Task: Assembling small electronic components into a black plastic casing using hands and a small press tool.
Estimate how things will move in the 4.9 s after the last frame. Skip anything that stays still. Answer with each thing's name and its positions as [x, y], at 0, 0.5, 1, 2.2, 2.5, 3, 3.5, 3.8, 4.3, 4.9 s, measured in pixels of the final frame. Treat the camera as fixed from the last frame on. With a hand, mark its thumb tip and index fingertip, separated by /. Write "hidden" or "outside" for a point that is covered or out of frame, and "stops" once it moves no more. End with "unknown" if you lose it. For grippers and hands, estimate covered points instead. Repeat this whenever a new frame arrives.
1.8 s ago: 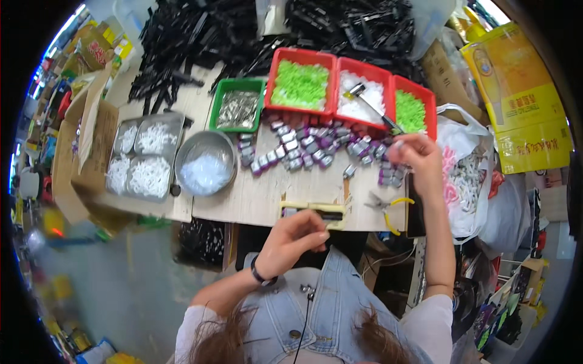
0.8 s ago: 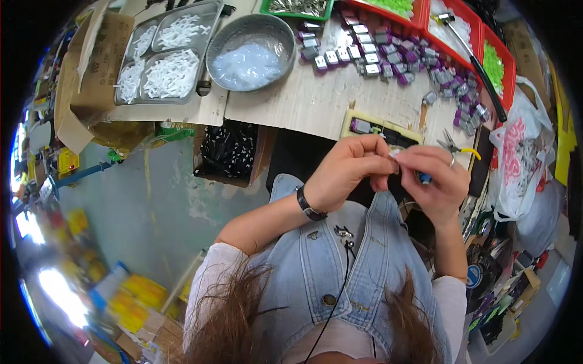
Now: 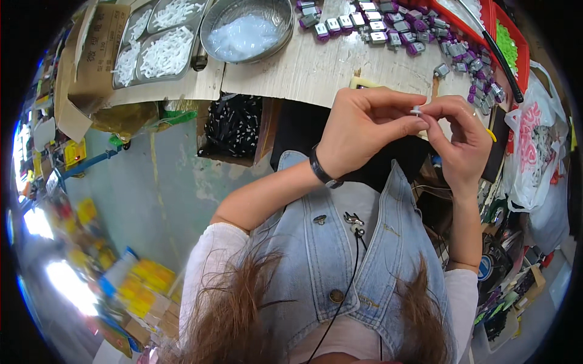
small white gear: [416, 111] [415, 110] [398, 103] hidden hidden hidden hidden hidden hidden hidden
thin white plastic link: hidden hidden hidden hidden [250, 29] [300, 41] [349, 77] [401, 100] [415, 106] [413, 101]
white plastic shaft piece: hidden hidden hidden hidden hidden [381, 66] [383, 89] [435, 113] [423, 113] [423, 110]
left hand: [418, 123]/[420, 101] [359, 107]/[365, 94] [377, 132]/[393, 105] outside [251, 36]/[251, 28] [280, 57]/[279, 43] [342, 93]/[347, 76] [393, 112]/[387, 94] [389, 115]/[408, 104] [388, 120]/[407, 109]
right hand: [426, 117]/[426, 107] [425, 117]/[426, 109] [406, 111]/[407, 104] [530, 144]/[530, 150] [555, 139]/[553, 127] [397, 83]/[388, 66] [409, 98]/[403, 83] [445, 118]/[442, 115] [424, 119]/[431, 120] [427, 122]/[438, 128]

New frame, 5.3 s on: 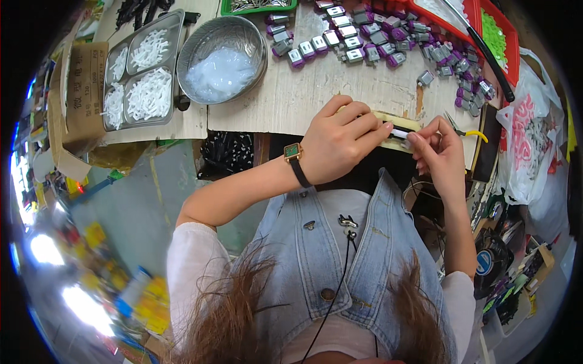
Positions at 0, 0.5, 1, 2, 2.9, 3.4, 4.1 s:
small mallet with black handle: [476, 38] [476, 38] [476, 38] [476, 38] [476, 38] [470, 27] [438, 164]
black plastic casing cover: hidden hidden hidden [401, 133] [377, 106] [384, 127] [393, 131]
left hand: [367, 140]/[389, 127] [366, 139]/[389, 125] [373, 147]/[389, 128] [376, 134]/[395, 109] [355, 119]/[361, 90] [365, 133]/[378, 114] [371, 140]/[386, 113]
right hand: [410, 134]/[420, 139] [407, 130]/[418, 138] [430, 111]/[441, 122] [443, 126]/[434, 111] unknown

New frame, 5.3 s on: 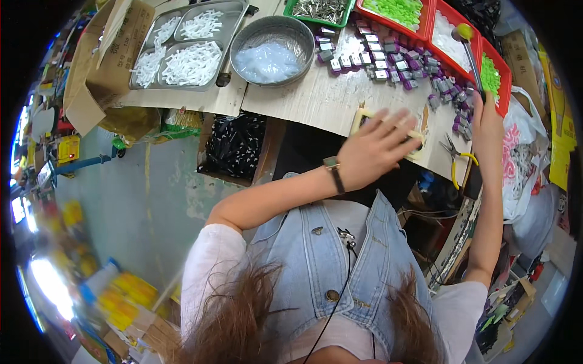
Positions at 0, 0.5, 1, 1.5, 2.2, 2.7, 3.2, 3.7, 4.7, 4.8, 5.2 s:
yellow-handled pliers: [456, 157] [453, 152] [436, 122] [345, 116] [281, 122] [288, 130] [449, 135] [469, 152] stops
black plastic casing: hidden [417, 121] [368, 99] [294, 130] [232, 146] [241, 159] hidden hidden hidden hidden hidden
black plastic casing cover: hidden [409, 125] [358, 103] [313, 126] [258, 136] [258, 155] hidden hidden hidden hidden hidden
white plastic shaft piece: hidden [423, 127] [365, 101] [331, 113] [269, 120] [274, 144] hidden hidden hidden hidden hidden
black plastic casing: hidden hidden hidden hidden hidden hidden hidden hidden [418, 147] [415, 148] [391, 137]
left hand: [395, 163]/[416, 140] [412, 134]/[411, 122] [356, 105]/[365, 104] [334, 125]/[333, 111] [279, 129]/[268, 112] [270, 153]/[269, 138] outside outside [401, 152]/[421, 141] [399, 149]/[419, 137] [385, 160]/[411, 139]
right hand: [477, 97]/[479, 97] [455, 161]/[463, 138] [433, 133]/[440, 122] [365, 125]/[367, 117] [310, 125]/[314, 117] [322, 124]/[328, 113] [445, 142]/[454, 133] [459, 117]/[469, 109] [441, 112]/[443, 101] [437, 108]/[439, 98] [426, 105]/[426, 96]

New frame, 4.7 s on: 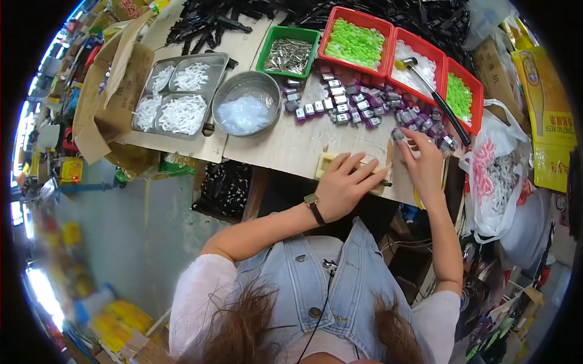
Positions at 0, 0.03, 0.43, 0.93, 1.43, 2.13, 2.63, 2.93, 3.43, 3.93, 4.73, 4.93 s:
black plastic casing: [383, 182] [380, 183] [357, 175] stops
small silver and purple motor: [398, 135] [396, 136] [386, 135] [386, 139] [329, 165] stops
small green gear: hidden hidden hidden hidden hidden hidden hidden [370, 37] [378, 129] [375, 167] [348, 171] hidden
left hand: [365, 189]/[384, 175] [364, 186]/[382, 172] [353, 197]/[375, 175] [318, 94]/[313, 91] [291, 61]/[282, 58] [292, 49]/[293, 52] [297, 42]/[298, 44] [296, 38]/[295, 38] [351, 128]/[351, 126] [368, 176]/[368, 170] [334, 182]/[336, 179] [333, 189]/[334, 187]
right hand: [406, 144]/[407, 133] [402, 141]/[403, 130] [391, 140]/[390, 131] [389, 144]/[393, 135] [336, 176]/[336, 168] [378, 46]/[376, 42] [371, 45]/[374, 41] [371, 39]/[371, 34] [381, 131]/[378, 122] [379, 171]/[379, 162] [357, 173]/[358, 167] [356, 173]/[356, 166]

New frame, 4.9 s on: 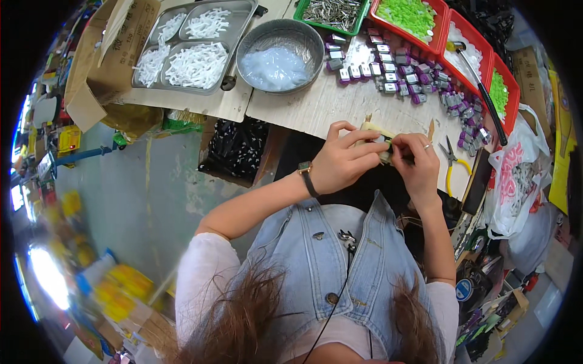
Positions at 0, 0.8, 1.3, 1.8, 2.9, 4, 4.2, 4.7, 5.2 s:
small white gear: hidden hidden [403, 134] [401, 141] [380, 172] [366, 145] [367, 144] hidden hidden
left hand: [371, 162]/[373, 161] [395, 138]/[396, 130] [399, 146]/[401, 147] [394, 150]/[396, 146] [367, 167]/[380, 164] [355, 158]/[362, 146] [356, 156]/[362, 144] [381, 154]/[387, 143] [376, 159]/[380, 149]
right hand: [396, 148]/[398, 141] [453, 58]/[453, 54] [409, 138]/[409, 132] [403, 150]/[410, 142] [384, 174]/[386, 166] [364, 156]/[368, 146] [366, 154]/[368, 144] [389, 151]/[391, 141] [417, 166]/[420, 160]

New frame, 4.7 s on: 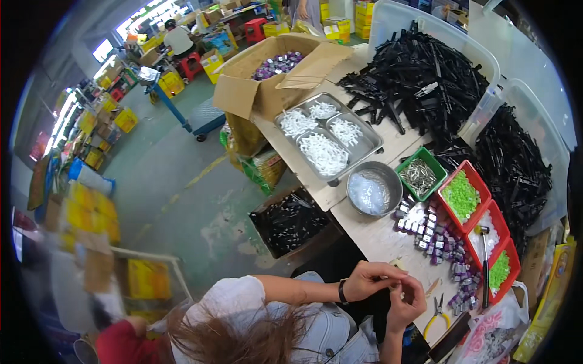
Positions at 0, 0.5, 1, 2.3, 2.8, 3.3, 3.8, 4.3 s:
left hand: [393, 282]/[401, 276] [389, 282]/[395, 277] [388, 290]/[397, 288] [384, 289]/[394, 288] [386, 287]/[394, 284] [420, 294]/[419, 293] [421, 284]/[420, 284] [419, 285]/[416, 285]
right hand: [398, 284]/[403, 278] [411, 303]/[415, 299] [405, 299]/[409, 294] [398, 294]/[405, 283] [498, 272]/[502, 266] [487, 275]/[492, 269] [426, 287]/[430, 278] [421, 289]/[421, 282]

